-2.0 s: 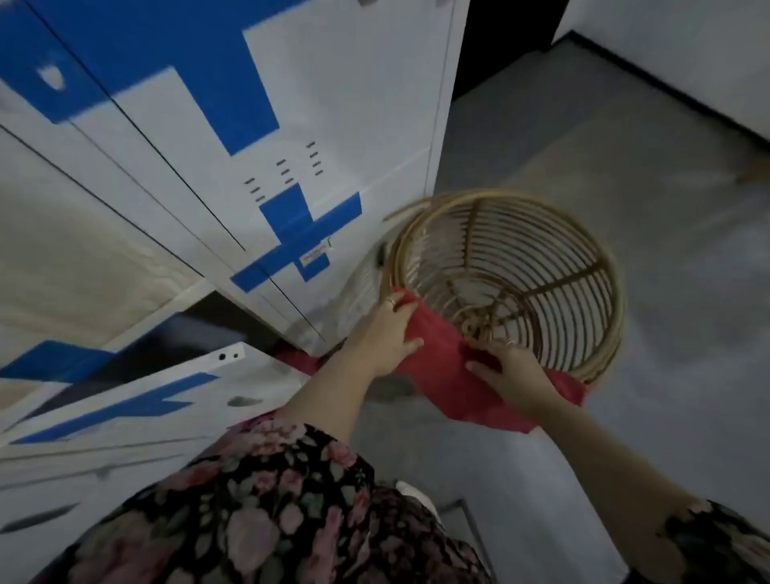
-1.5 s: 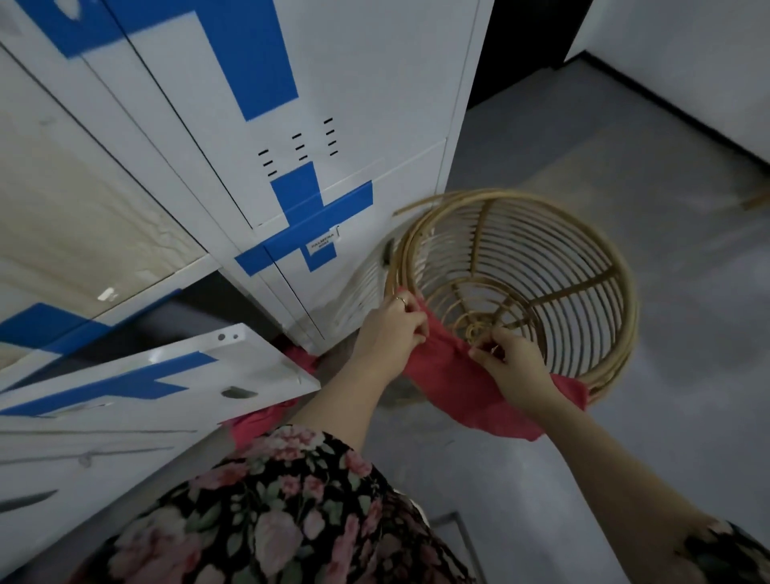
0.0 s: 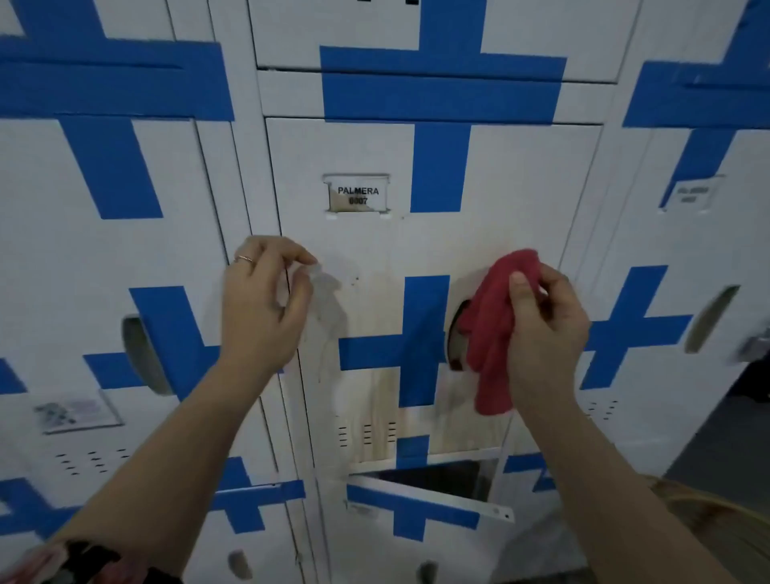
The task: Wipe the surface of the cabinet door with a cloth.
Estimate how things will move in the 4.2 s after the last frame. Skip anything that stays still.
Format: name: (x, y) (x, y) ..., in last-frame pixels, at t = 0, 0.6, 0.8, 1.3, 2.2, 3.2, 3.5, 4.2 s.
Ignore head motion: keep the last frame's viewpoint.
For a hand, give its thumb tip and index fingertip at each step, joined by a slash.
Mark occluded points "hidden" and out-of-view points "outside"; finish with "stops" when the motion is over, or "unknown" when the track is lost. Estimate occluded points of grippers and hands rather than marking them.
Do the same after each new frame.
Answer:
red cloth: (494, 328) (500, 311) (483, 338) (488, 329) (477, 319) (429, 317) (453, 296) (379, 338)
left hand: (297, 262)/(305, 259) (274, 209)/(256, 166) (273, 202)/(238, 146) (276, 204)/(235, 148) (273, 206)/(235, 150) (273, 211)/(231, 152) (272, 212)/(234, 152) (273, 216)/(235, 157)
right hand: (518, 273)/(513, 264) (443, 307)/(453, 263) (442, 338)/(448, 295) (449, 329)/(461, 277) (437, 299)/(462, 248) (388, 295)/(413, 239) (416, 260)/(473, 220) (353, 311)/(368, 256)

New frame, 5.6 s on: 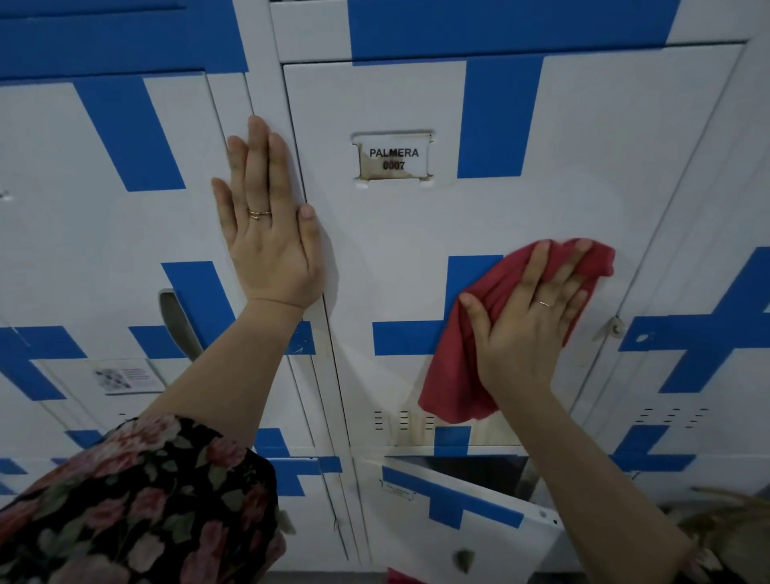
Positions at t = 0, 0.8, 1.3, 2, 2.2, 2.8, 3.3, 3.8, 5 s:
red cloth: (499, 328) (526, 308) (537, 297) (531, 387) (537, 362) (534, 329) (507, 336) (517, 333) (458, 416)
left hand: (300, 194)/(259, 131) (304, 165)/(251, 104) (300, 175)/(254, 110) (302, 177)/(255, 111) (302, 177)/(254, 113) (304, 176)/(253, 114) (305, 177)/(254, 113) (303, 178)/(254, 114) (299, 181)/(255, 119)
right hand: (465, 282)/(548, 237) (499, 262)/(590, 209) (493, 254)/(584, 190) (500, 358)/(560, 310) (513, 323)/(576, 275) (499, 290)/(539, 237) (471, 304)/(515, 242) (493, 286)/(559, 237) (442, 453)/(440, 384)

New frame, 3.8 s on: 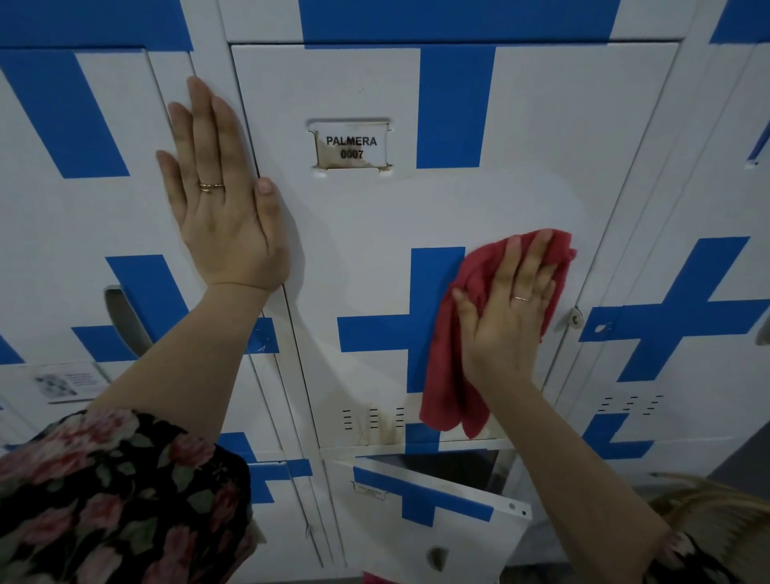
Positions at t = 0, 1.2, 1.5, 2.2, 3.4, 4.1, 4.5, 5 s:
red cloth: (481, 325) (429, 412) (371, 418) (457, 427) (461, 426) (497, 437) (447, 429) (496, 428)
left hand: (257, 165)/(204, 97) (253, 168)/(205, 102) (251, 169)/(206, 107) (254, 171)/(210, 113) (251, 170)/(206, 106) (257, 171)/(205, 107) (254, 172)/(201, 110) (258, 170)/(207, 106)
right hand: (457, 278)/(520, 229) (413, 450)/(410, 381) (372, 479)/(347, 401) (427, 466)/(428, 393) (431, 449)/(435, 406) (475, 430)/(485, 407) (431, 475)/(426, 394) (468, 460)/(483, 386)

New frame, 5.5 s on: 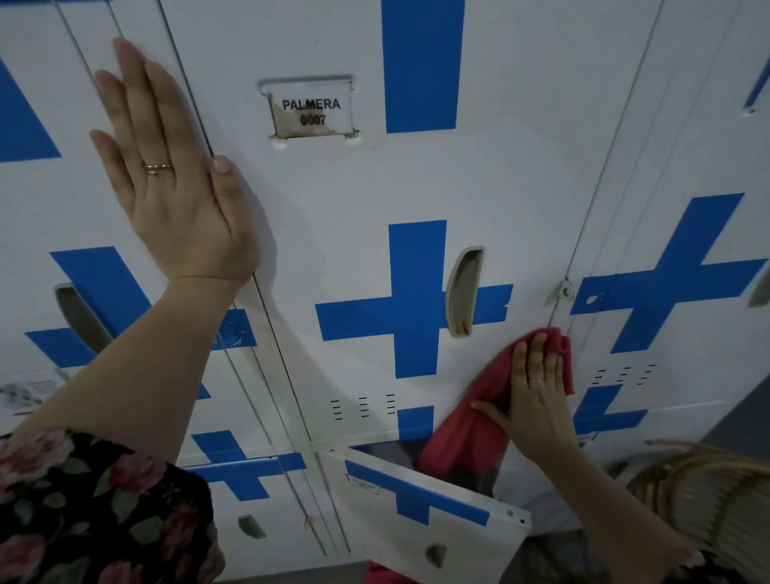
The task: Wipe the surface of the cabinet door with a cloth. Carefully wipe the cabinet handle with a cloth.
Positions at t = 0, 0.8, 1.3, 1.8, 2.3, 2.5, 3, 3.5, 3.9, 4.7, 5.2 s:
red cloth: (491, 407) (442, 350) (434, 354) (428, 372) (434, 379) (445, 349) (442, 340) (443, 338) (444, 344) (453, 389) (427, 343)
right hand: (474, 384)/(522, 330) (444, 292)/(445, 276) (437, 301)/(461, 271) (445, 304)/(454, 312) (450, 308)/(460, 317) (446, 273)/(460, 285) (448, 261)/(461, 280) (452, 255)/(462, 277) (448, 267)/(457, 286) (451, 316)/(458, 320) (450, 262)/(442, 274)

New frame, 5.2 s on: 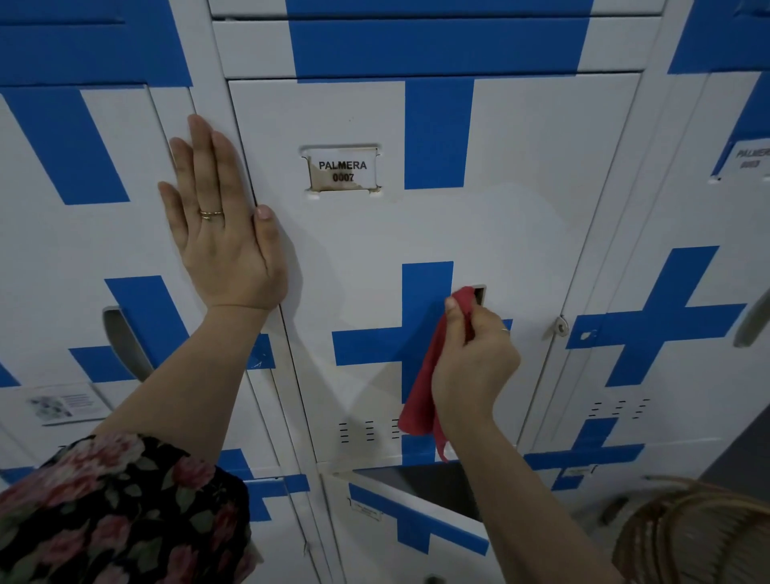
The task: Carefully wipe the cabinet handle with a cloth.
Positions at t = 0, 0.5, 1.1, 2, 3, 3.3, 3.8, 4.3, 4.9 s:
red cloth: (433, 371) (436, 413) (432, 410) (437, 374) (434, 417) (454, 408) (431, 411) (436, 421) (456, 415)
right hand: (455, 298)/(448, 308) (450, 337)/(454, 329) (447, 338)/(454, 332) (465, 286)/(462, 289) (448, 349)/(453, 339) (467, 327)/(474, 313) (444, 346)/(456, 347) (443, 361)/(458, 350) (458, 356)/(467, 344)

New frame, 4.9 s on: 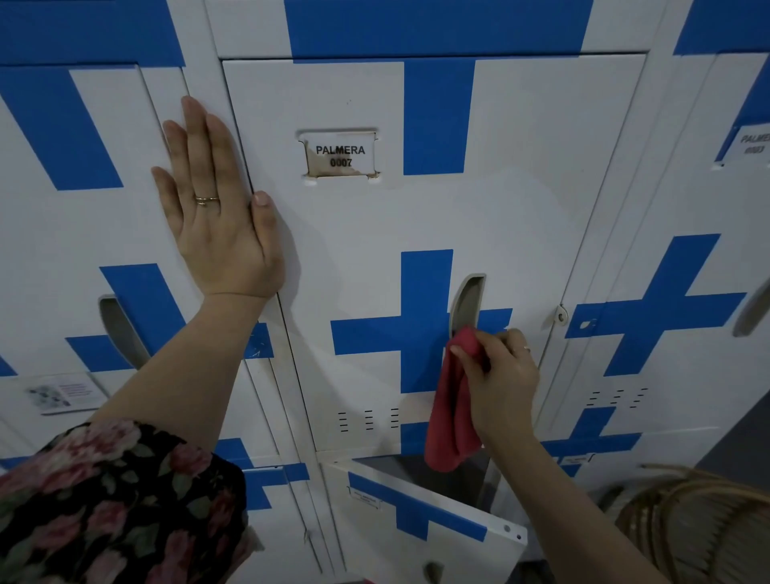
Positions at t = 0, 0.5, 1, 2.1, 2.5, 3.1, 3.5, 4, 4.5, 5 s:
red cloth: (455, 403) (444, 408) (470, 393) (447, 413) (463, 388) (443, 413) (448, 409) (427, 410) (429, 386) (438, 363)
right hand: (457, 344)/(466, 333) (449, 344)/(459, 331) (479, 332)/(490, 322) (453, 359)/(457, 345) (462, 333)/(475, 312) (449, 345)/(457, 330) (446, 350)/(455, 339) (453, 335)/(454, 338) (452, 312)/(452, 313) (457, 281)/(462, 281)

